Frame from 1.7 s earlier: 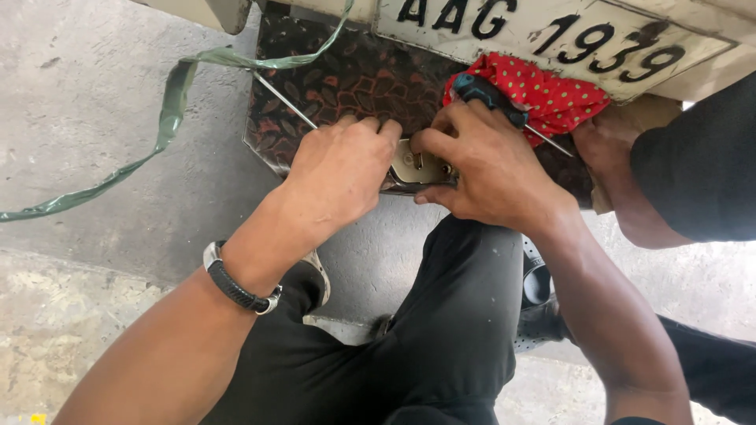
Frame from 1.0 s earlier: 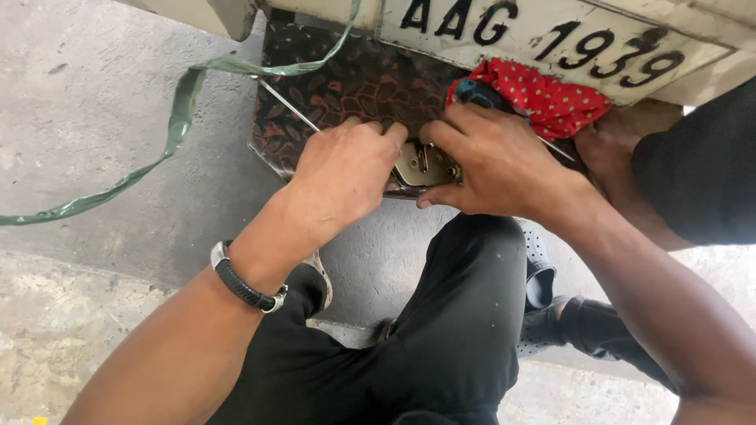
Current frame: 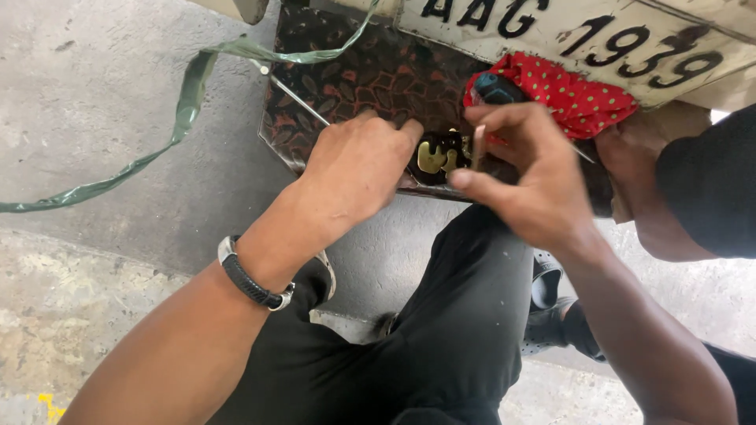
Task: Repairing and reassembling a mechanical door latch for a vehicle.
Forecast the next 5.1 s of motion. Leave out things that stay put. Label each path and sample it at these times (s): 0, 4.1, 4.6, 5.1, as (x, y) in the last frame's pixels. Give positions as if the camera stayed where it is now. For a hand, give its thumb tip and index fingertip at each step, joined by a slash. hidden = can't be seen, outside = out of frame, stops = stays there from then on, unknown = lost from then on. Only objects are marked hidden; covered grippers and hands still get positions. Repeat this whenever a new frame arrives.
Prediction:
brass slotted cover plate: (478, 148) (535, 143) stops
right hand: (453, 184)/(485, 131) (503, 176)/(540, 144) (505, 172)/(535, 152) (543, 118)/(555, 105)

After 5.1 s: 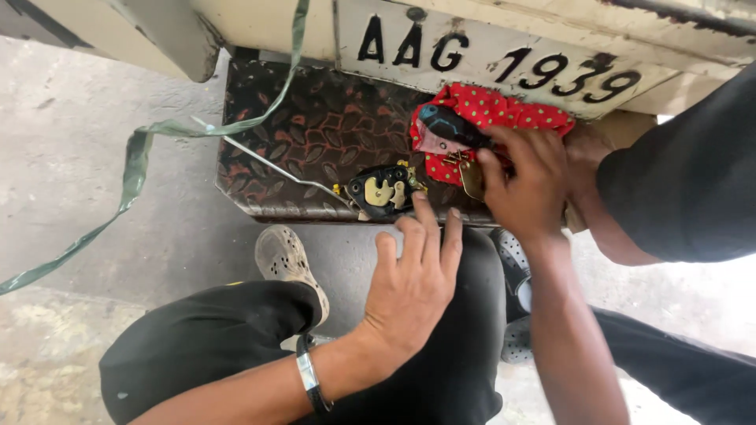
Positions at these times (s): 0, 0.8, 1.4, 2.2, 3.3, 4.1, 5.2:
black door latch body with metal rod: (383, 192) (394, 192) (393, 185) (404, 186) stops
blue and black screwdriver: (463, 131) (462, 126) (531, 159) (533, 217) (500, 193) (508, 178) (494, 130)
left hand: (438, 253)/(450, 206) (415, 250)/(435, 202) (416, 234)/(431, 192) (415, 176)/(432, 158) (419, 214)/(408, 155) (420, 211)/(403, 157) (420, 213)/(404, 171)
right hand: (495, 146)/(505, 133) (473, 153)/(479, 116) (483, 179)/(541, 137) (478, 215)/(537, 187) (448, 198)/(506, 155) (452, 183)/(507, 148) (434, 134)/(460, 116)

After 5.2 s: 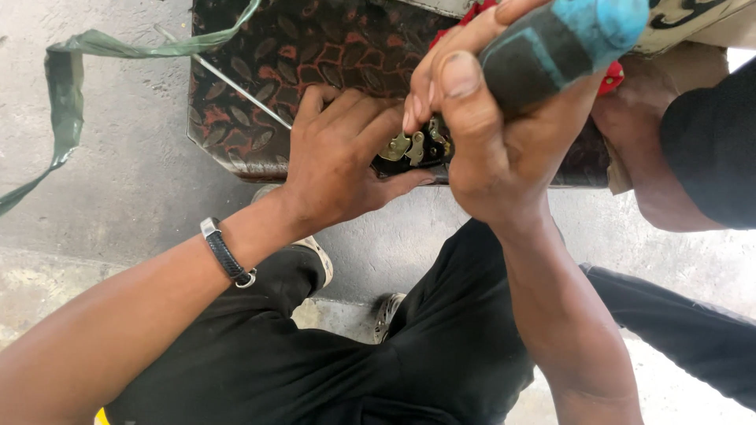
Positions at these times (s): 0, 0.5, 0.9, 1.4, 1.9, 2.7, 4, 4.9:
black door latch body with metal rod: (409, 144) (407, 149) (404, 153) (401, 143) (395, 154) (403, 155) (404, 139) (403, 127)
blue and black screwdriver: (537, 57) (532, 84) (536, 112) (519, 153) (492, 162) (507, 139) (558, 94) (481, 32)
left hand: (425, 177)/(405, 124) (426, 180)/(414, 120) (423, 177)/(411, 127) (414, 180)/(406, 128) (411, 181)/(398, 123) (409, 183)/(391, 140) (405, 188)/(391, 143) (378, 185)/(396, 71)
right hand: (453, 60)/(493, 30) (453, 78)/(491, 55) (453, 105)/(495, 85) (444, 150)/(478, 118) (450, 150)/(442, 160) (469, 127)/(468, 127) (547, 101)/(574, 55) (479, 98)/(487, 47)

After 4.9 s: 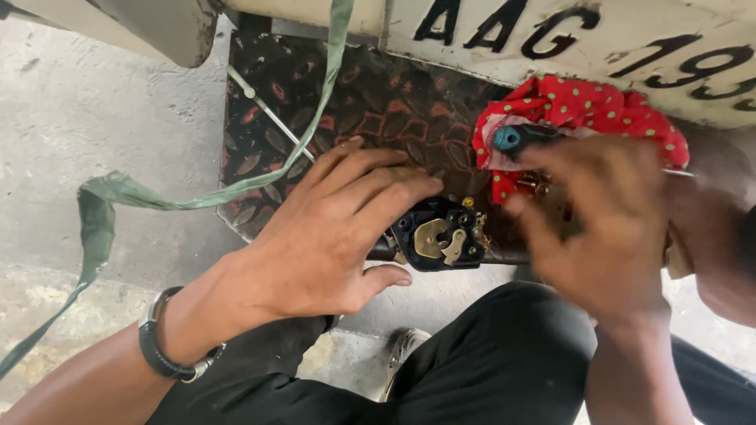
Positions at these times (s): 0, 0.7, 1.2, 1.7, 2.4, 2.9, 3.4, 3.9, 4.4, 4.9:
black door latch body with metal rod: (437, 235) (438, 224) (425, 222) (435, 230) (438, 228) (439, 230) (446, 218) (442, 220) (438, 225) (427, 227)
small rounded brass latch cam: (430, 237) (430, 237) (425, 219) (435, 222) (567, 234) (556, 236) (528, 203) (521, 192) (525, 197) hidden
blue and black screwdriver: (537, 141) (560, 145) stops
left hand: (402, 287)/(436, 179) (407, 269)/(423, 208) (400, 260)/(408, 205) (395, 251)/(399, 211) (377, 228)/(403, 206) (377, 234)/(409, 205) (373, 252)/(396, 229) (375, 241)/(396, 211) (372, 229)/(400, 194) (385, 225)/(389, 211)
right hand: (523, 195)/(542, 152) (473, 257)/(452, 218) (431, 250)/(437, 200) (438, 236)/(448, 195) (592, 258)/(561, 211) (594, 268)/(561, 218) (524, 216)/(536, 178) (518, 207)/(526, 181) (471, 249)/(479, 227) (457, 255)/(421, 240)

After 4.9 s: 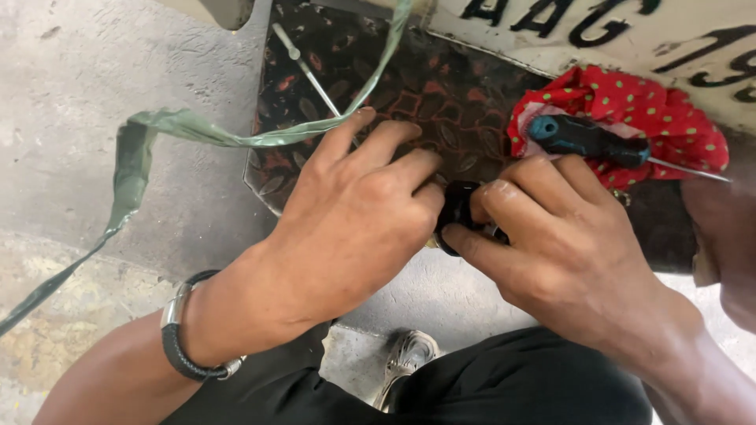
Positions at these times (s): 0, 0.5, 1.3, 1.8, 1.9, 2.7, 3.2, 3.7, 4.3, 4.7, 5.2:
black door latch body with metal rod: (458, 215) (458, 225) (453, 229) (466, 212) (470, 213) (464, 221) (461, 221) (475, 228) (472, 227) (470, 235) (471, 236)
left hand: (416, 209)/(420, 196) (407, 216)/(411, 202) (399, 219)/(418, 201) (416, 231)/(426, 218) (421, 224)/(433, 210) (438, 218)/(445, 203) (431, 214)/(445, 193) (440, 222)/(465, 195) (448, 237)/(447, 196) (439, 230)/(445, 196) (435, 228)/(447, 198)
right hand: (487, 246)/(452, 228) (476, 264)/(473, 242) (460, 230)/(466, 225) (459, 243)/(449, 219) (451, 254)/(450, 220) (460, 246)/(460, 231) (468, 235)/(470, 229) (458, 242)/(480, 195) (462, 269)/(466, 252) (466, 302)/(452, 268) (460, 298)/(458, 263)

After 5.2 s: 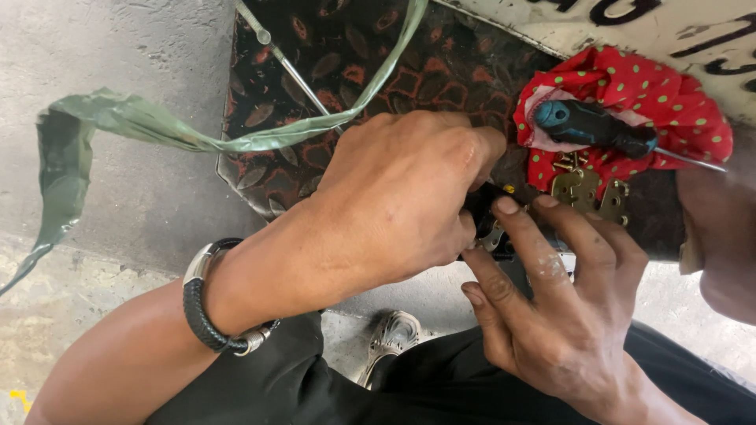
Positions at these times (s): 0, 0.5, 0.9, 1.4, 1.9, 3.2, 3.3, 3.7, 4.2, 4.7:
black door latch body with metal rod: (487, 220) (490, 217) (490, 219) (496, 219) (492, 212) (496, 217) (495, 218) (495, 215) (502, 217) (499, 211)
left hand: (449, 211)/(464, 179) (462, 221)/(473, 177) (457, 216)/(476, 174) (457, 210)/(478, 176) (466, 213)/(470, 180) (458, 215)/(484, 176) (459, 211)/(483, 175) (459, 207)/(481, 179) (459, 214)/(479, 180) (461, 207)/(472, 174)
right hand: (471, 283)/(472, 248) (481, 275)/(470, 241) (477, 278)/(470, 249) (538, 264)/(518, 251) (484, 238)/(497, 224) (502, 277)/(472, 239) (513, 271)/(480, 237) (507, 278)/(467, 237) (584, 276)/(581, 236) (628, 258)/(647, 236)

